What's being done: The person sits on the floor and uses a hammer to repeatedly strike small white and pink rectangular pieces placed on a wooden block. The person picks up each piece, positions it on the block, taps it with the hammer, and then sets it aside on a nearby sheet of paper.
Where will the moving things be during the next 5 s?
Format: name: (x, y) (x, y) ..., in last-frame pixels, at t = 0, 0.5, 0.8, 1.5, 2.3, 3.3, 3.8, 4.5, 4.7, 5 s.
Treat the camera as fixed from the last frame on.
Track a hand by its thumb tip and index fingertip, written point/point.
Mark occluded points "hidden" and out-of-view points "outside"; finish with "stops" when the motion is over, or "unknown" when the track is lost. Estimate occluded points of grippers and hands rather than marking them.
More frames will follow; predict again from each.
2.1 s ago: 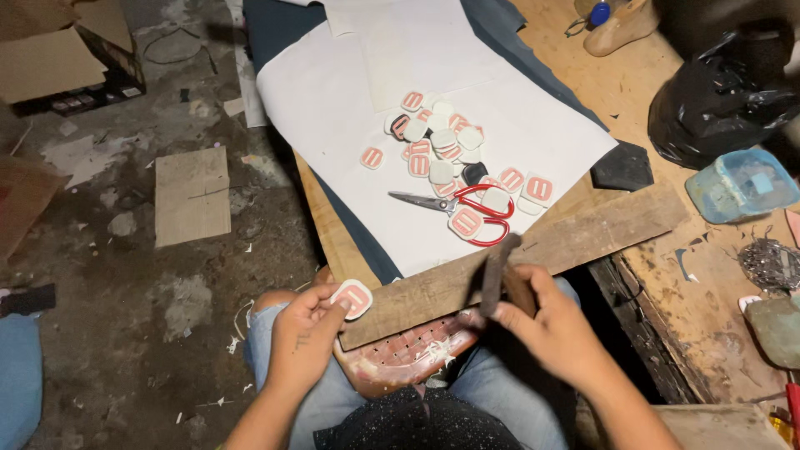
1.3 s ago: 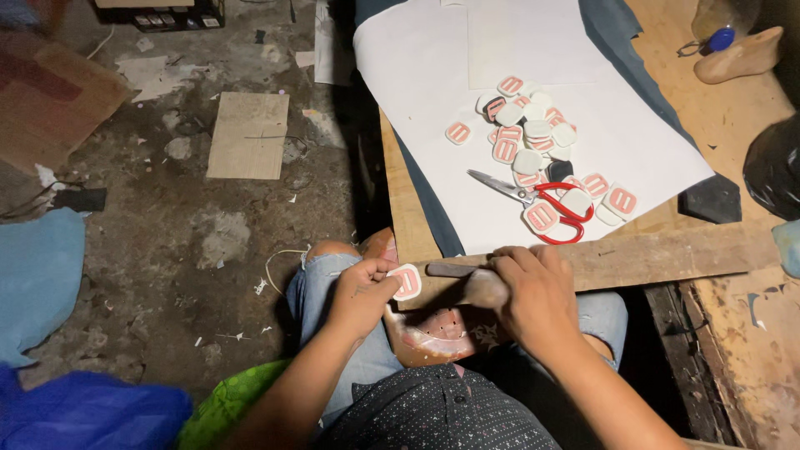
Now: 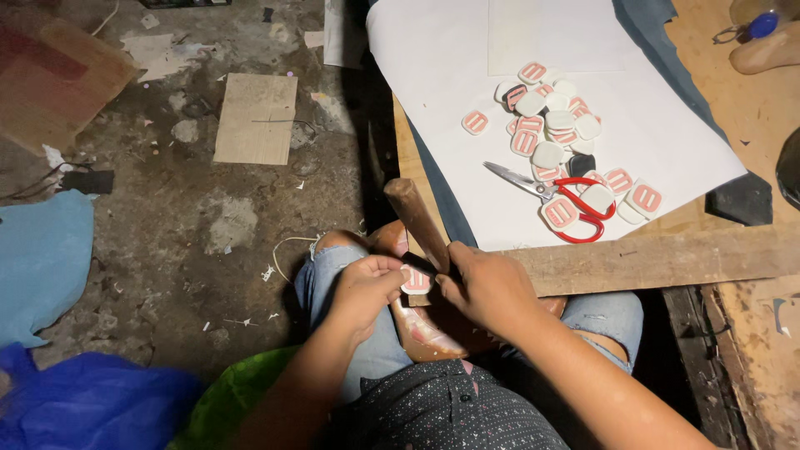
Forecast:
wooden-handled hammer: (424, 233) (417, 231) (411, 230) (410, 224) (423, 226) (428, 217) (429, 228) (421, 216) (425, 238) (439, 214)

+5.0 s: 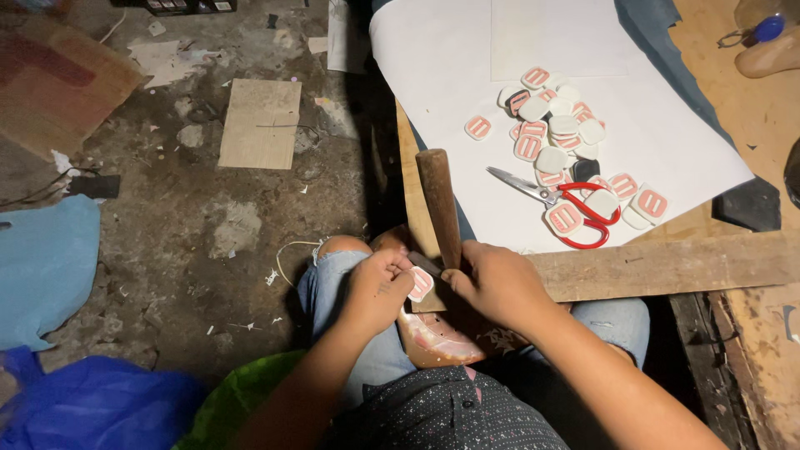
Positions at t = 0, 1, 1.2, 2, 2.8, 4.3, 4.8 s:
wooden-handled hammer: (442, 219) (433, 232) (429, 239) (431, 220) (418, 238) (430, 222) (438, 244)

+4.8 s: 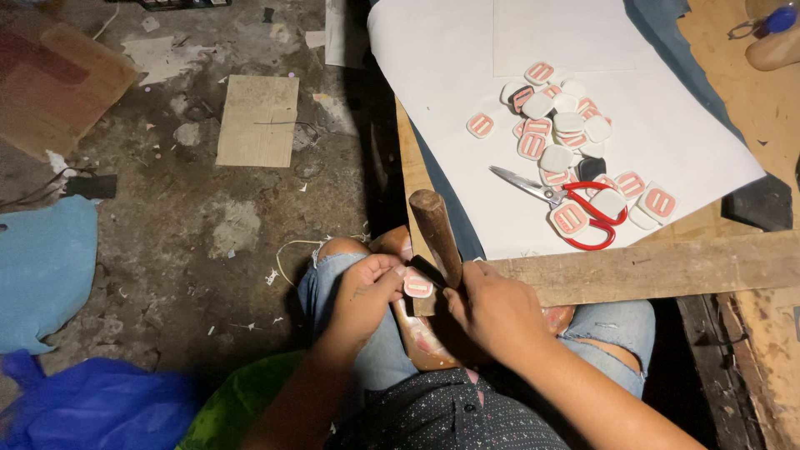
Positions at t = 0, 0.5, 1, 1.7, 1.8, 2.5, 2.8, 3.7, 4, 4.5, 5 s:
wooden-handled hammer: (440, 245) (447, 225) (451, 228) (432, 246) (445, 231) (422, 225) (425, 235) (547, 305) (519, 325) (467, 295) (477, 292)
left hand: (401, 274)/(408, 271) (412, 276)/(416, 274) (409, 277)/(413, 271) (408, 280)/(412, 273) (410, 276)/(414, 271) (415, 281)/(417, 276) (417, 282)/(416, 276) (422, 286)/(419, 275) (421, 310)/(423, 295) (424, 310)/(422, 306) (425, 307)/(422, 297)
right hand: (448, 294)/(471, 284) (450, 289)/(465, 278) (446, 287)/(457, 278) (449, 296)/(467, 281) (449, 290)/(466, 278) (447, 282)/(464, 269) (453, 288)/(469, 275) (534, 307)/(524, 263) (517, 317)/(510, 294) (466, 318)/(466, 288) (469, 312)/(472, 288)

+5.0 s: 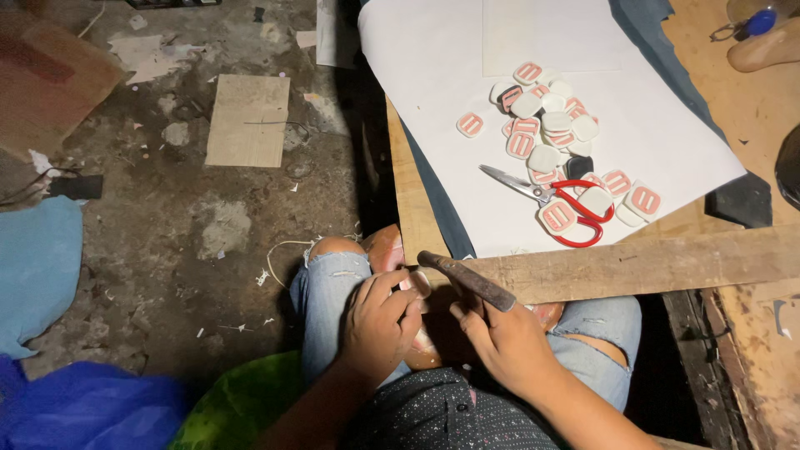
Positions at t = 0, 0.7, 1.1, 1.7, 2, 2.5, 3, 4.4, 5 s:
wooden-handled hammer: (468, 290) (465, 295) (455, 290) (460, 306) (460, 299) (505, 303) (549, 290) (651, 264) (597, 254)
white and pink patch: (415, 284) (412, 283) (413, 288) (404, 294) (401, 291) (427, 288) (440, 282) hidden hidden
white and pink patch: (556, 216) (556, 216) (556, 216) (556, 216) (556, 216) (556, 216) (556, 216) (535, 221) (405, 268)
left hand: (416, 305)/(413, 295) (417, 301)/(410, 293) (413, 293)/(401, 289) (396, 296)/(391, 297) (398, 296)/(396, 282) (415, 304)/(416, 291) (433, 288)/(432, 277) (535, 234)/(534, 195) (401, 263)/(402, 255)
right hand: (460, 310)/(462, 285) (458, 317)/(461, 296) (450, 317)/(469, 321) (453, 328)/(453, 303) (459, 328)/(462, 299) (491, 328)/(491, 320) (547, 307)/(561, 288) (617, 261)/(636, 268) (584, 279)/(598, 255)

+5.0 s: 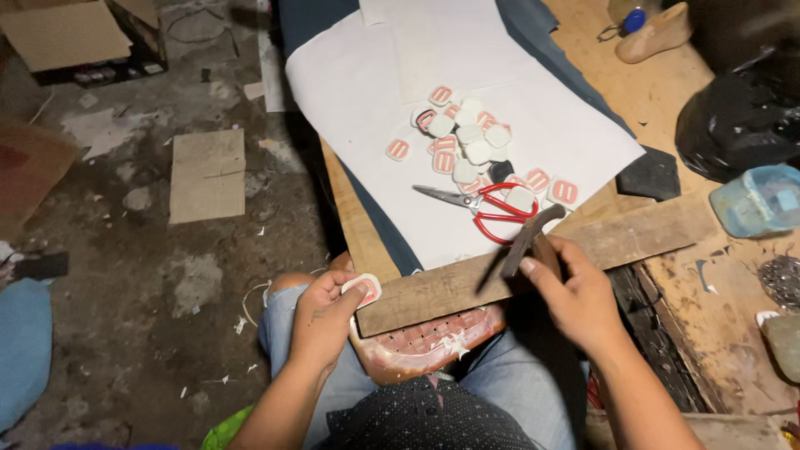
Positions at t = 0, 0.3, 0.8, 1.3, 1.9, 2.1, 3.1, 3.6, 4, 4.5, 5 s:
wooden-handled hammer: (536, 245) (500, 323) (517, 269) (408, 279) (349, 233) (355, 244) (371, 245) (373, 245) (376, 258) (361, 260) (358, 245)
white and pink patch: (362, 290) (367, 303) (370, 298) (373, 303) stops
left hand: (360, 286)/(362, 278) (365, 304)/(370, 294) (368, 301)/(375, 296) (367, 302)/(371, 292) (368, 298)/(368, 293) (368, 298)/(366, 294) (367, 298)/(369, 294) (367, 298)/(369, 296) (367, 300)/(369, 295) stops
right hand: (529, 271)/(539, 246) (508, 309)/(483, 292) (484, 291)/(513, 325) (413, 317)/(414, 293) (383, 279)/(393, 253) (390, 297)/(398, 271) (392, 299)/(409, 280) (393, 301)/(409, 281) (396, 310)/(411, 291) (394, 305)/(406, 286) (391, 295)/(401, 277)

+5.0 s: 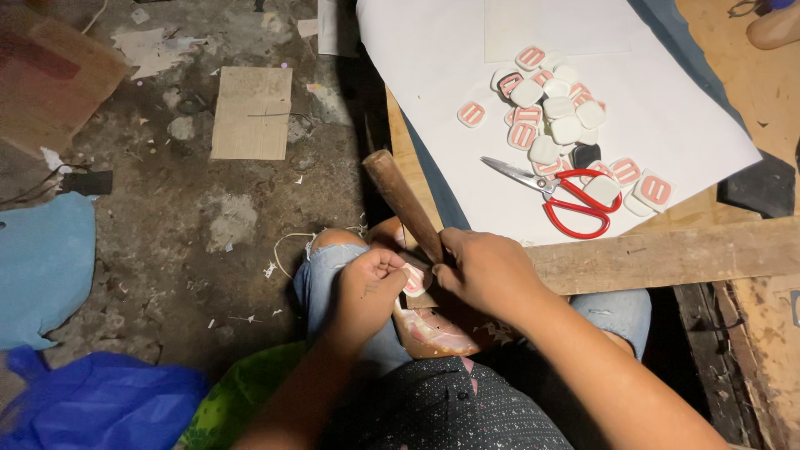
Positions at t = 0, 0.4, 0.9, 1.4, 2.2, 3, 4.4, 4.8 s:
wooden-handled hammer: (410, 212) (418, 209) (420, 217) (428, 227) (406, 214) (408, 241) (424, 241) (427, 227)
right hand: (437, 270)/(451, 253) (440, 270)/(452, 251) (442, 276)/(458, 260) (443, 284)/(460, 270) (437, 270)/(449, 255) (449, 285)/(460, 267) (447, 289)/(458, 273) (443, 283)/(460, 269)

